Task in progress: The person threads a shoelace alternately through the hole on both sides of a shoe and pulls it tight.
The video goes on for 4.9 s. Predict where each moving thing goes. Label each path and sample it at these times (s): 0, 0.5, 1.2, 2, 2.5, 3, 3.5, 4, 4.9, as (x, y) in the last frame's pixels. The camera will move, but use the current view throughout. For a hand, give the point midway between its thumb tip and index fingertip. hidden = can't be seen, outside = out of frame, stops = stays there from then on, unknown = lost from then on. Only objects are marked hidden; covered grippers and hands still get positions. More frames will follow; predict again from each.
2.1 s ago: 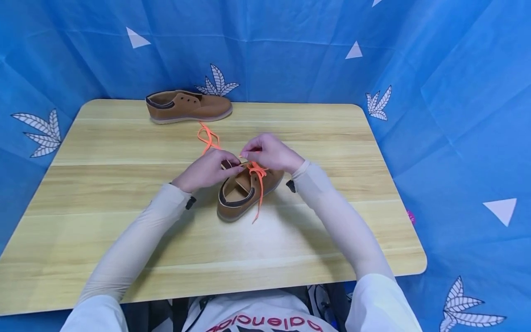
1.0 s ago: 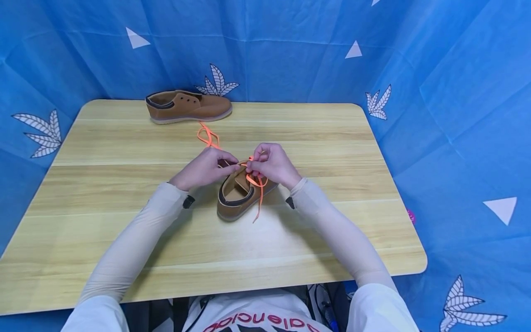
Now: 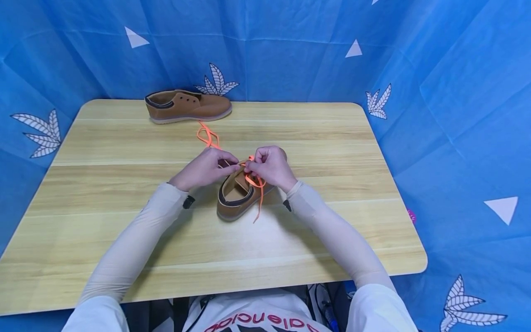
orange shoelace: (256, 179) (256, 169) (255, 167) (253, 180) (251, 179) (249, 174) (251, 168) (251, 169) (249, 164)
left hand: (237, 167) (237, 167) (238, 166) (237, 166) (237, 165) (234, 161) (223, 156) (209, 148) (195, 131)
right hand: (250, 166) (249, 146) (228, 141) (244, 165) (243, 163) (246, 156) (257, 154) (256, 159) (257, 161)

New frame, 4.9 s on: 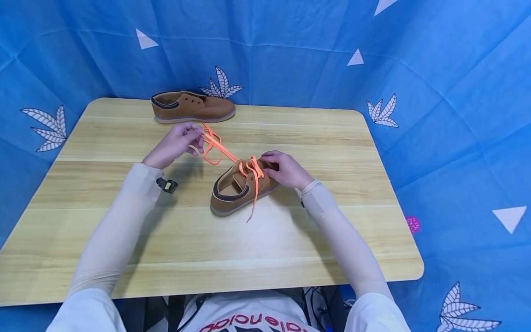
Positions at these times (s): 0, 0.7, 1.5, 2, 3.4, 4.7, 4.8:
left hand: (198, 132) (189, 123) (191, 134) (192, 143) (243, 170) (254, 192) (254, 193)
right hand: (258, 164) (258, 165) (258, 164) (260, 167) (256, 200) (259, 191) (258, 192)

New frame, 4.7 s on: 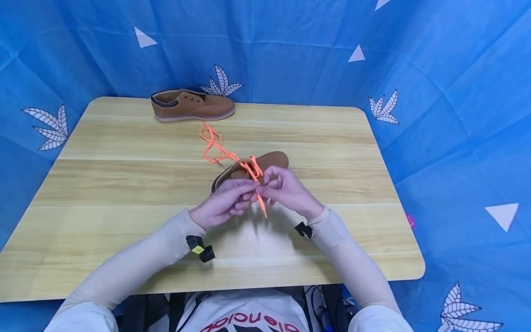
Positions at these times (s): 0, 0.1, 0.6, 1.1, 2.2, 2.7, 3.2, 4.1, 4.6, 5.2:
brown leather shoe: (249, 177) (249, 177) (249, 177) (249, 177) (249, 177) (249, 177) (248, 189) stops
left hand: (252, 189) (252, 190) (252, 190) (252, 190) (252, 193) (241, 167) (241, 160) (243, 164) (242, 166) (243, 170)
right hand: (257, 188) (257, 189) (258, 193) (255, 200) (255, 207) (251, 180) (248, 183) (245, 188) stops

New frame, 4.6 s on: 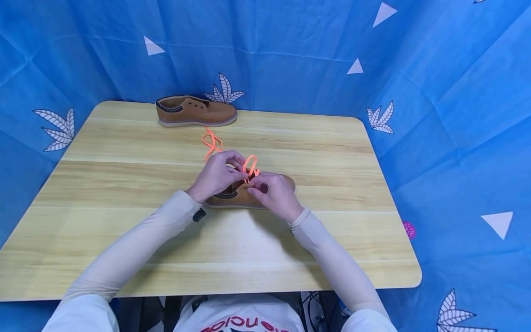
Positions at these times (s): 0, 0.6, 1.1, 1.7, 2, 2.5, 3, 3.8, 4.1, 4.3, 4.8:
orange shoelace: (251, 168) (252, 169) (251, 171) (253, 174) (252, 179) stops
left hand: (243, 170) (244, 174) (243, 177) (240, 179) (236, 194) stops
right hand: (245, 190) (245, 189) (247, 189) (245, 198) (246, 206) (239, 227) (233, 240) stops

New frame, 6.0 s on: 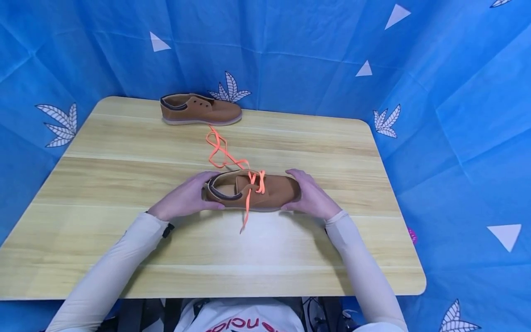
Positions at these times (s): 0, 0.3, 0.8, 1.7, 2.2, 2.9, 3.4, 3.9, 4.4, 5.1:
brown leather shoe: (253, 192) (253, 191) (268, 182) (289, 147) (289, 150) (280, 153) stops
orange shoelace: (256, 182) (257, 181) (272, 172) (293, 138) (295, 140) stops
left hand: (218, 190) (221, 190) (238, 181) (263, 144) (264, 145) (217, 137) (153, 123) (153, 115) (152, 105) (156, 104)
right hand: (281, 190) (280, 190) (292, 181) (311, 149) (311, 152) (304, 125) (250, 107) (240, 107) (236, 108) (231, 113)

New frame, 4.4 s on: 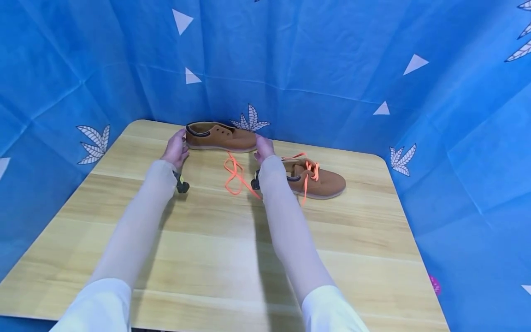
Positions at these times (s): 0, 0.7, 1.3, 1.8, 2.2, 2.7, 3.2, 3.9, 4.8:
brown leather shoe: (221, 138) (220, 141) (216, 136) (228, 142) (242, 170) (256, 201) (262, 222) stops
left hand: (179, 128) (183, 127) (172, 127) (180, 134) (203, 168) (220, 199) (225, 220) (222, 221) (227, 178)
right hand: (256, 135) (251, 139) (253, 132) (268, 135) (279, 171) (291, 205) (295, 227) (301, 229) (244, 178)

